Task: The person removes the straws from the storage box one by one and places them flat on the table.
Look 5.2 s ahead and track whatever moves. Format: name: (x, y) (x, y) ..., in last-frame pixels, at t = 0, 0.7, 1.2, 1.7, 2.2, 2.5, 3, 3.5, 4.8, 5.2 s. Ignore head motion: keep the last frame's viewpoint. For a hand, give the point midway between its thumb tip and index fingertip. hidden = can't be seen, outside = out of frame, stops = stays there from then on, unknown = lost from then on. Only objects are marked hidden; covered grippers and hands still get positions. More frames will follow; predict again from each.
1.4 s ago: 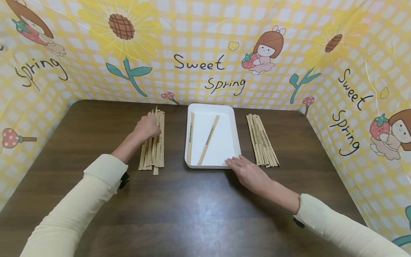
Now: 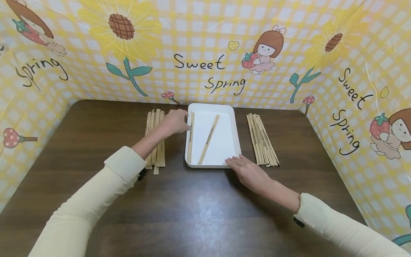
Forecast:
paper-wrapped straw: (209, 139) (209, 139) (209, 139) (209, 139) (208, 139) (208, 139) (209, 137) (197, 127) (151, 134) (152, 137)
left hand: (181, 121) (200, 129) (201, 138) (202, 140) (202, 138) (202, 137) (201, 137) (191, 123) (145, 136) (145, 136)

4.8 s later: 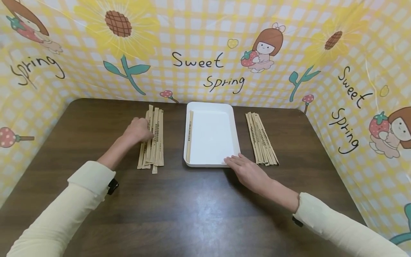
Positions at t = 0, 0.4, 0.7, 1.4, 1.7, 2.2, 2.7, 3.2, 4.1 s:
paper-wrapped straw: (189, 136) (189, 136) (189, 136) (189, 136) (189, 136) (190, 136) (200, 138) stops
left hand: (144, 135) (144, 136) (162, 124) (196, 126) (197, 129) (200, 131) (203, 128) (199, 134) (197, 134)

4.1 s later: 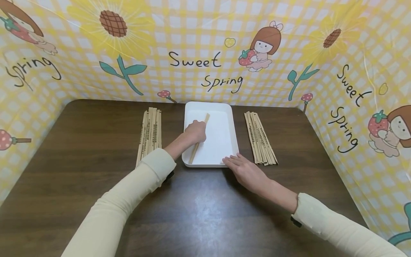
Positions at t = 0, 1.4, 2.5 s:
paper-wrapped straw: (200, 138) (177, 129) (147, 135)
left hand: (196, 134) (170, 126) (139, 135)

